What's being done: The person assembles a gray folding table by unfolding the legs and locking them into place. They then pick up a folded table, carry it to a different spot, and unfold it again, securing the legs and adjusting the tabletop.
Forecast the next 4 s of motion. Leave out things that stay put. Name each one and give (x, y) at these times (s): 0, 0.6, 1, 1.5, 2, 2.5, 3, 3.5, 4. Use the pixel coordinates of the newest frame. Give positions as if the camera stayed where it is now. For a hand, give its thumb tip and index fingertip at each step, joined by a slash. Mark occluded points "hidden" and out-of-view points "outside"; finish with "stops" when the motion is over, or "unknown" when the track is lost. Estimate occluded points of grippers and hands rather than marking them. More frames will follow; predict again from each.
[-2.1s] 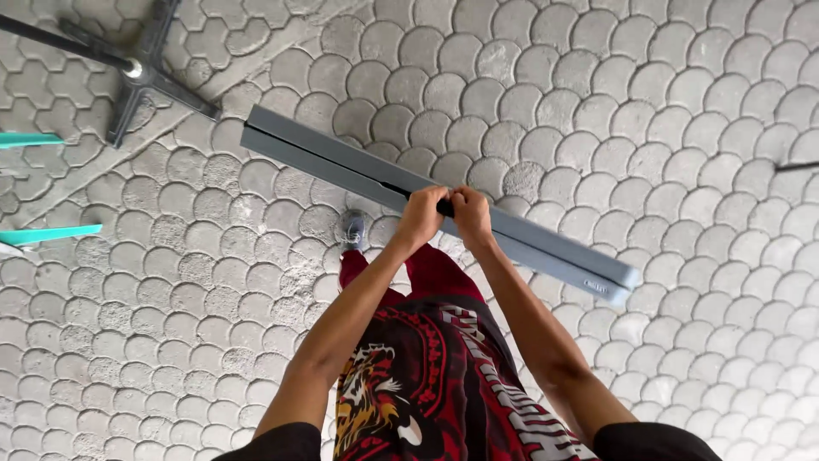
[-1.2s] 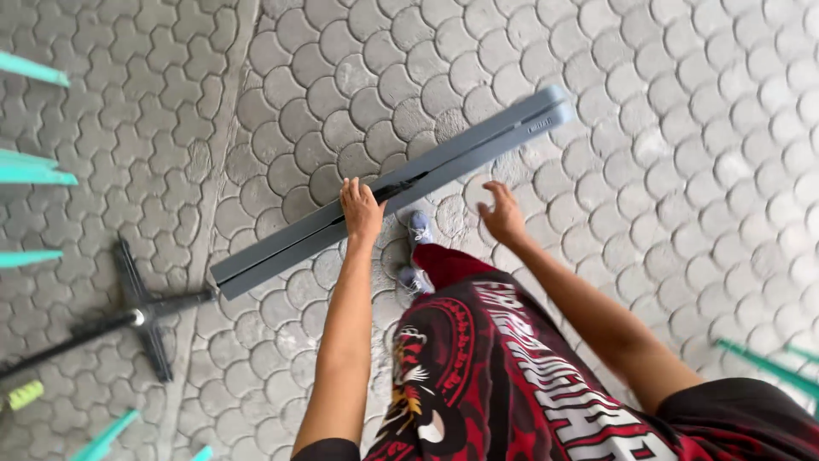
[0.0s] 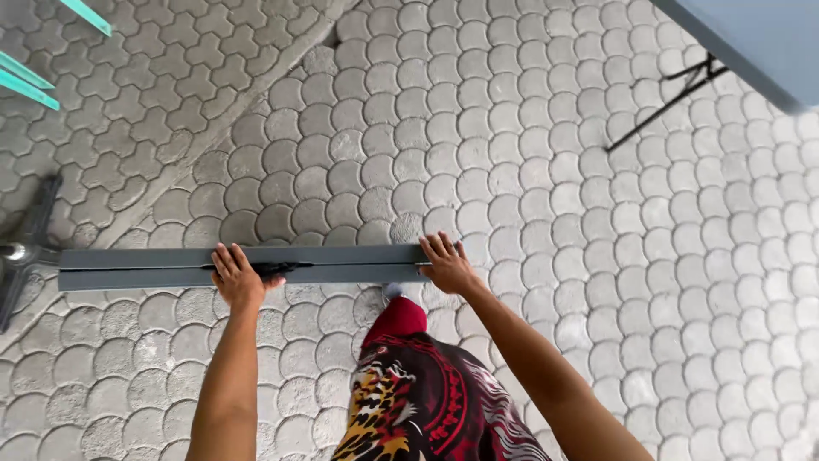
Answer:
gray folding table: (256, 266) (278, 226) (316, 244) (352, 243) (367, 268) (371, 258) (353, 247) (364, 248) (380, 257)
left hand: (271, 284)/(233, 244) (356, 220)/(305, 224) (422, 240)/(396, 269) (467, 246)/(442, 276) (455, 270)/(424, 294) (450, 262)/(425, 277) (445, 254)/(414, 257) (451, 259)/(419, 259) (454, 269)/(427, 268)
right hand: (419, 271)/(420, 240) (430, 231)/(427, 204) (433, 241)/(419, 226) (458, 242)/(415, 218) (449, 274)/(411, 249) (453, 259)/(414, 239) (445, 246)/(407, 225) (447, 251)/(411, 226) (450, 262)/(414, 238)

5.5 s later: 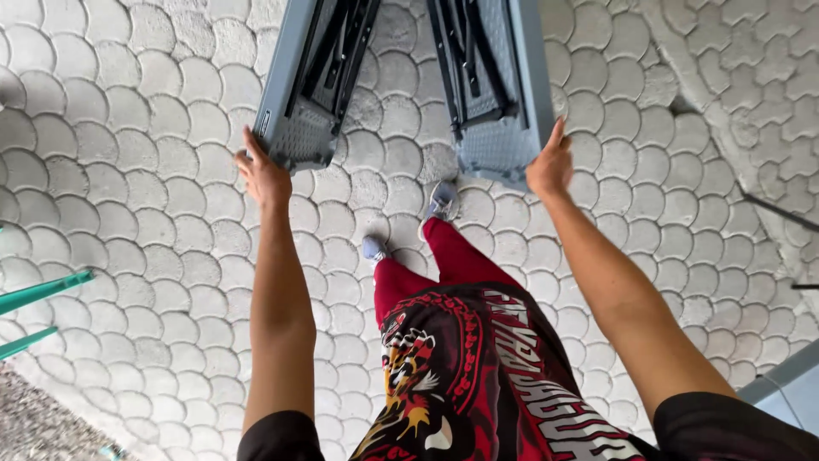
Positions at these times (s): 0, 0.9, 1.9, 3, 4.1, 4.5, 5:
gray folding table: (326, 64) (339, 14) (469, 31) outside outside outside outside
left hand: (278, 166)/(243, 129) (281, 167)/(254, 140) (286, 193)/(266, 182) (568, 68)/(548, 47) (507, 99)/(508, 104) (476, 64)/(466, 66) outside
right hand: (540, 158)/(561, 117) (540, 162)/(558, 132) (531, 189)/(566, 173) (577, 169)/(592, 150) (710, 42)/outside (579, 45)/(570, 22) outside

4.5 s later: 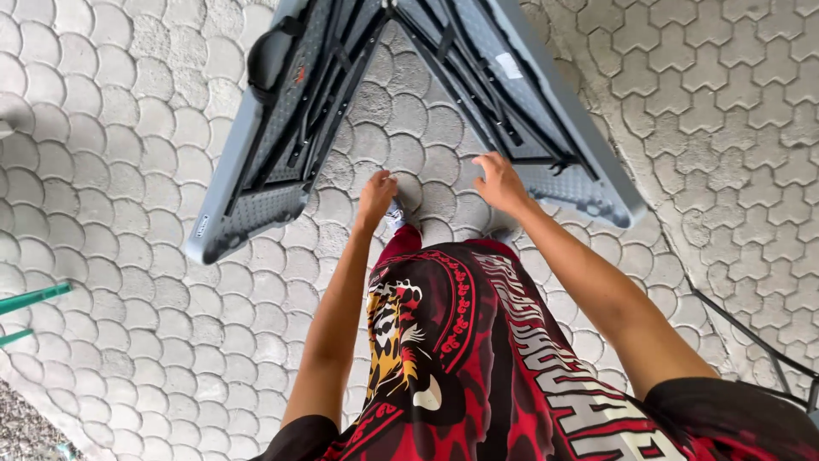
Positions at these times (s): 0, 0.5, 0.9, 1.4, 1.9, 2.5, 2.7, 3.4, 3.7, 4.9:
gray folding table: (301, 102) (301, 102) outside outside outside (315, 15) (307, 26) (321, 26) (321, 35) (232, 106)
left hand: (395, 178)/(392, 174) (297, 70)/(301, 64) (293, 24)/(270, 7) (290, 23)/(267, 4) (294, 30)/(272, 12) (288, 20)/(272, 14) (290, 15)/(271, 6) (254, 129)/(224, 84) (238, 132)/(225, 98) (148, 155)/(119, 139)
right hand: (479, 181)/(472, 161) (399, 100)/(398, 85) outside outside outside outside outside outside outside (428, 223)/(432, 234)

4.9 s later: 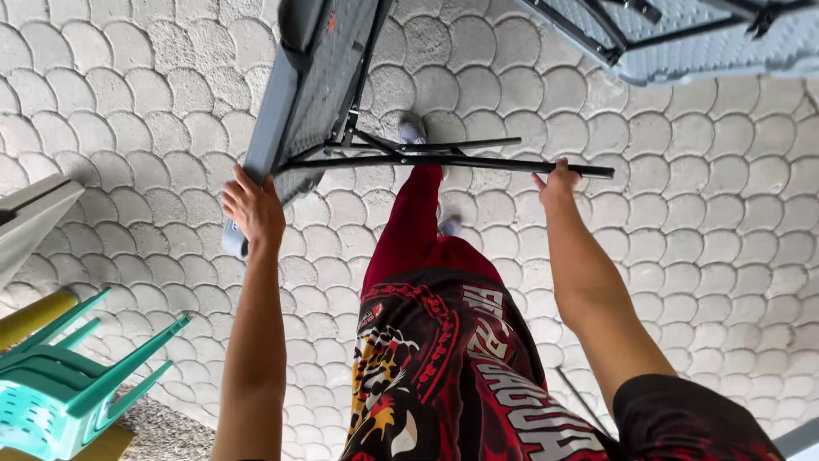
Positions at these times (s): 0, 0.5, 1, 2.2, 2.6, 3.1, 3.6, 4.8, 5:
gray folding table: (320, 90) (313, 112) (301, 137) (312, 102) (302, 111) (303, 104) (344, 38) outside outside
left hand: (269, 173)/(236, 165) (265, 180)/(234, 173) (273, 166)/(238, 162) (289, 109)/(262, 112) (290, 114)/(261, 117) (289, 118)/(258, 116) (296, 153)/(266, 115) (562, 410)/(568, 391) (613, 375)/(612, 352)
right hand: (565, 157)/(567, 167) (533, 249)/(533, 256) (503, 276)/(505, 266) (386, 122)/(390, 123) (396, 123)/(401, 125) (402, 166)/(410, 163) (458, 312)/(463, 303) outside (686, 435)/(679, 418)

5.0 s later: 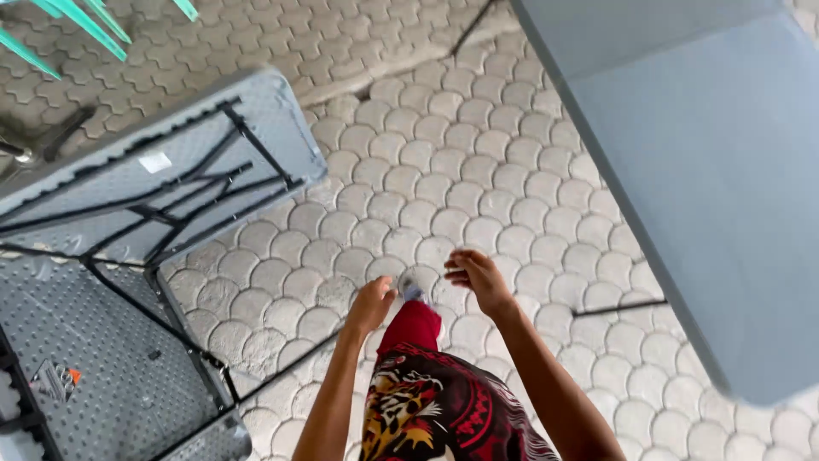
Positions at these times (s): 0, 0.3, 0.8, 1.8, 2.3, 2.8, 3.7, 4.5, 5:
gray folding table: (109, 269) (109, 269) (109, 269) (78, 273) (82, 218) (42, 230) (62, 220) (78, 214) (86, 195)
left hand: (394, 291)/(388, 282) (353, 188)/(346, 183) (277, 145)/(279, 143) (219, 101)/(225, 118) (166, 45)/(182, 71) (64, 14)/(89, 30) (130, 104)/(142, 114) (17, 207)/(21, 210) (1, 218)/(5, 224)
right hand: (456, 256)/(452, 253) (427, 188)/(431, 186) (317, 92)/(315, 88) (253, 95)/(229, 97) (197, 38)/(176, 43) outside (42, 14)/(15, 16) outside outside

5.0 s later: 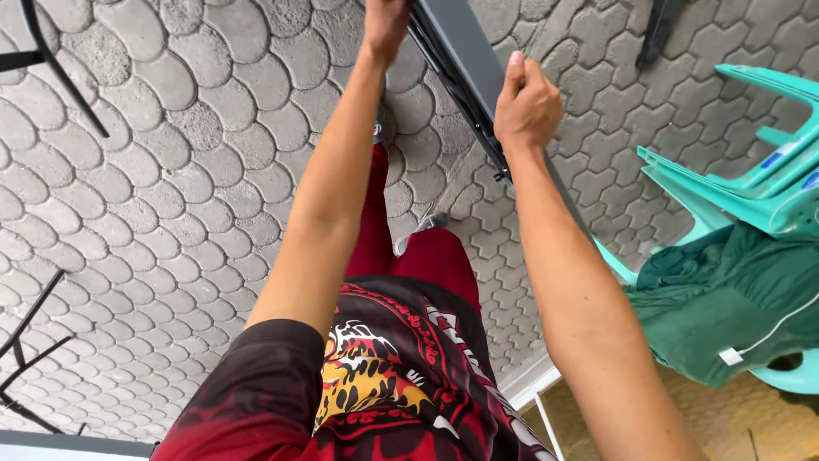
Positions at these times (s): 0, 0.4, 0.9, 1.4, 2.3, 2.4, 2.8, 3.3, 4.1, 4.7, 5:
gray folding table: (458, 51) (464, 70) (485, 133) (503, 213) (527, 259) (546, 209) (527, 274) (558, 289) (548, 258) (550, 284) (548, 281)
right hand: (519, 57)/(516, 89) (529, 61)/(522, 90) (529, 76)/(527, 92) (522, 203)/(542, 194) (551, 245)/(568, 238) unknown

